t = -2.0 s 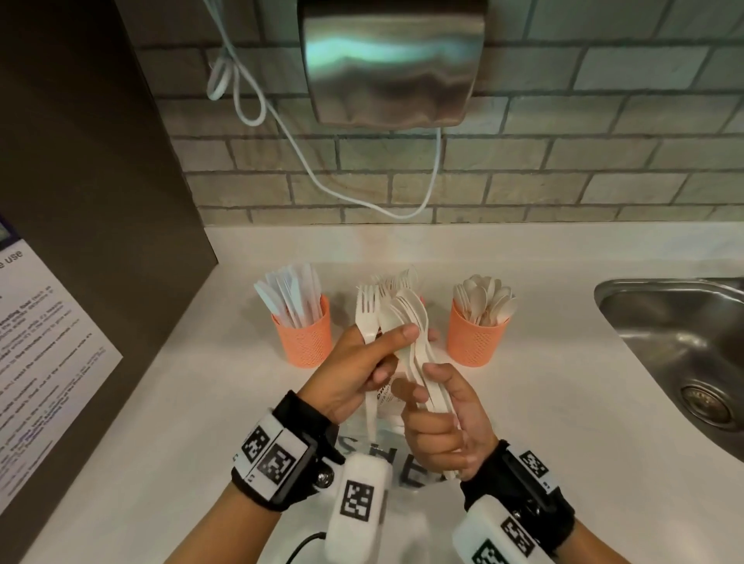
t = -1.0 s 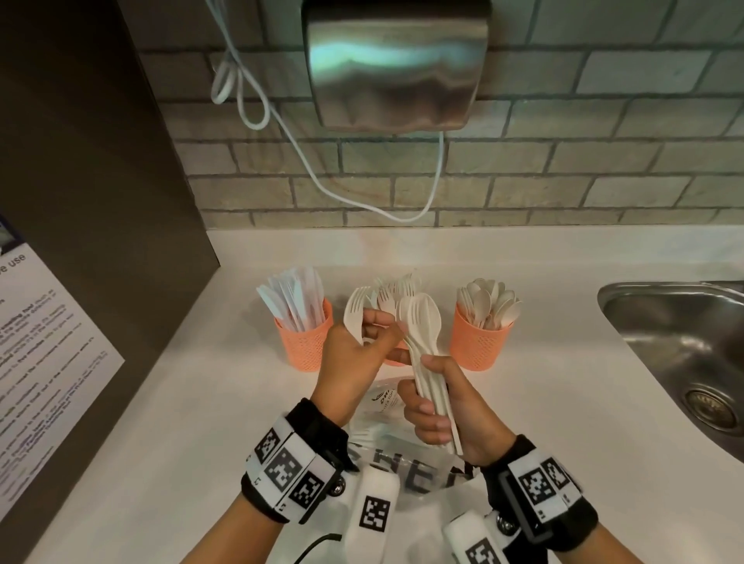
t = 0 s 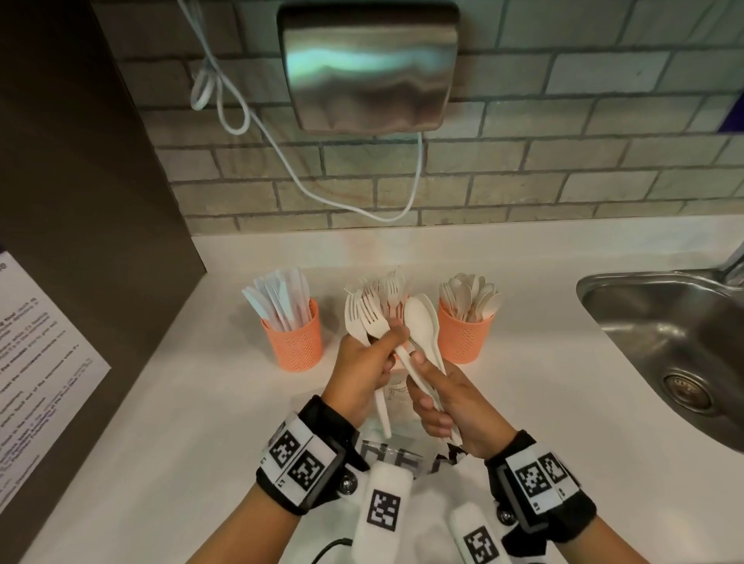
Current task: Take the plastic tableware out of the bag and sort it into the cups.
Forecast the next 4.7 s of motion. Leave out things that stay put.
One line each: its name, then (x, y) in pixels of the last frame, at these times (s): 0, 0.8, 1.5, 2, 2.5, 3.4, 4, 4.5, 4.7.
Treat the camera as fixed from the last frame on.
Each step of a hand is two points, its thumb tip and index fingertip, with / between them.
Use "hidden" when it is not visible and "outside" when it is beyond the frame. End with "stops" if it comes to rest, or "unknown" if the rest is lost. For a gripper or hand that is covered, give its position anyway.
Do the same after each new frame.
bunch of white plastic spoons: (432, 358) (483, 352) (509, 345) (518, 319) (499, 274) (473, 296) hidden hidden hidden
few white plastic forks: (372, 340) (373, 264) (401, 292) hidden hidden hidden hidden hidden hidden
left hand: (403, 328)/(403, 332) (383, 238)/(376, 257) (398, 281)/(389, 277) (406, 253)/(381, 224) (282, 410)/(261, 373) (287, 489)/(264, 487) (282, 488)/(262, 485) stops
right hand: (414, 351)/(397, 362) (466, 342)/(465, 367) (508, 324)/(478, 334) (517, 301)/(496, 301) (500, 268)/(488, 259) (482, 293)/(470, 280) (457, 293)/(454, 293) (433, 295)/(447, 264) (431, 297)/(446, 269)

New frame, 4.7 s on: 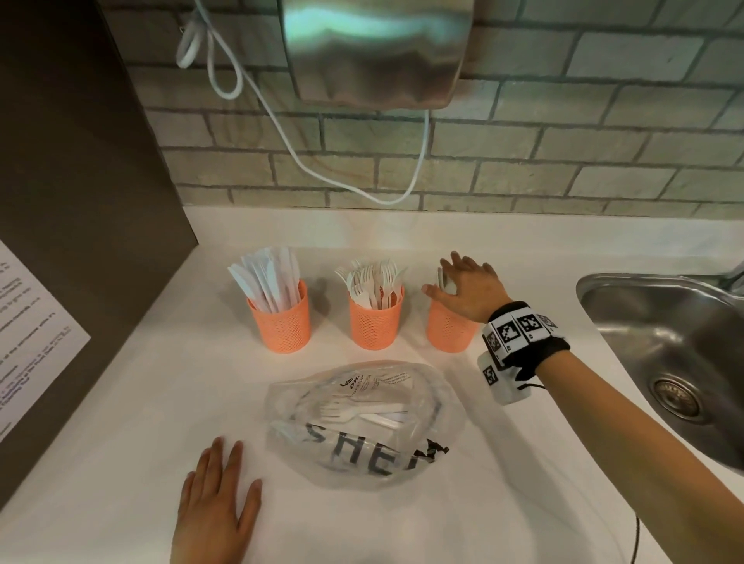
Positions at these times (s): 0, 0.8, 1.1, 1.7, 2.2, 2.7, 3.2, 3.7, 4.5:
clear plastic SHEIN bag: (365, 423) (340, 429) (343, 425) (348, 423) (351, 425) (352, 427) (348, 420) (359, 479) (359, 479)
bunch of white plastic forks: (364, 412) (343, 422) (335, 425) (344, 424) (349, 428) (351, 408) (386, 355) (447, 319) (404, 342)
left hand: (257, 469)/(239, 465) (256, 471)/(242, 455) (256, 471)/(242, 457) (254, 471)/(243, 460) (254, 472)/(241, 455) (255, 471)/(242, 458) (256, 471)/(244, 456) (253, 488)/(242, 459) (361, 301)/(367, 311)
right hand: (425, 287)/(443, 259) (335, 436)/(337, 439) (349, 440)/(352, 400) (359, 432)/(354, 413) (361, 439)/(363, 422) (332, 431)/(346, 430) (349, 327)/(365, 364) (469, 258)/(457, 297) (377, 318)/(387, 313)

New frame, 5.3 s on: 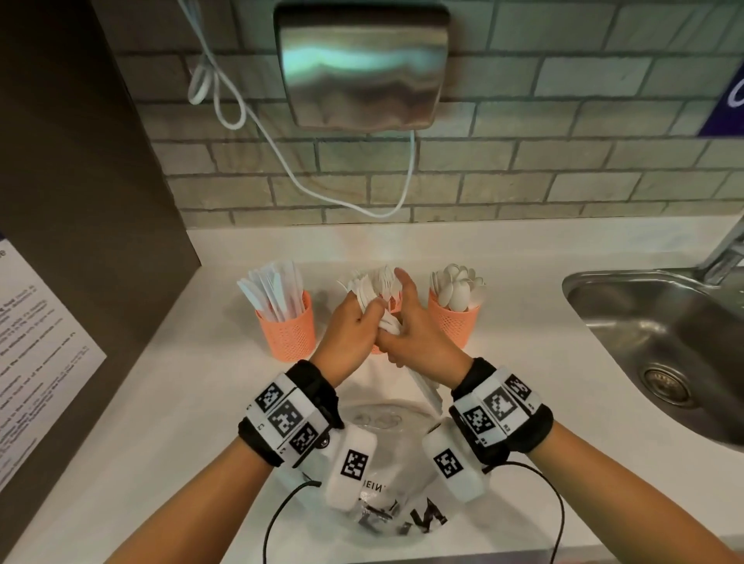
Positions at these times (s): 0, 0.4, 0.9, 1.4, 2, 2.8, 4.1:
bunch of white plastic forks: (393, 326) (395, 304) (390, 302) (406, 289) (401, 281) (376, 296) (389, 256)
few white plastic knives: hidden (377, 296) (358, 297) (248, 239) hidden hidden hidden
left hand: (378, 297)/(395, 310) (383, 286)/(383, 292) (365, 293)/(372, 293) (244, 228)/(237, 219) (284, 293)/(277, 296) (377, 285)/(377, 296) (257, 427)/(259, 405)
right hand: (369, 329)/(389, 271) (386, 312)/(382, 330) (378, 311)/(374, 307) (395, 299)/(391, 312) (407, 292)/(403, 314) (375, 301)/(369, 313) (379, 260)/(397, 274)

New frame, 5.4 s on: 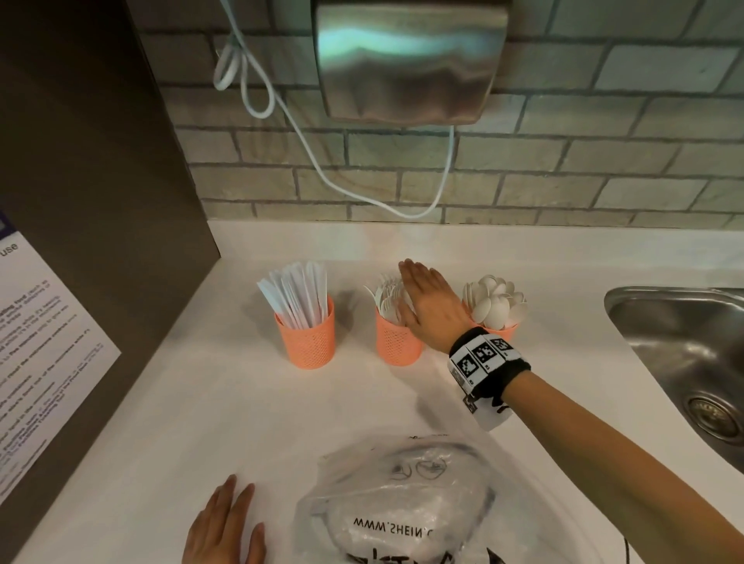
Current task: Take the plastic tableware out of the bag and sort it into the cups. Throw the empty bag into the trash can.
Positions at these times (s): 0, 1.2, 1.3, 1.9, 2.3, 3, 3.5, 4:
clear plastic SHEIN bag: (405, 502) (334, 527) (334, 526) (341, 540) (405, 534) outside hidden hidden
left hand: (268, 512)/(260, 493) (259, 519)/(259, 487) (260, 518)/(260, 487) (267, 515)/(262, 495) (291, 516)/(281, 498) (307, 545)/(281, 501) unknown
right hand: (398, 301)/(400, 271) (400, 535)/(366, 472) (388, 552)/(360, 451) (390, 501)/(371, 475) (434, 504)/(429, 488) outside/(483, 551) unknown

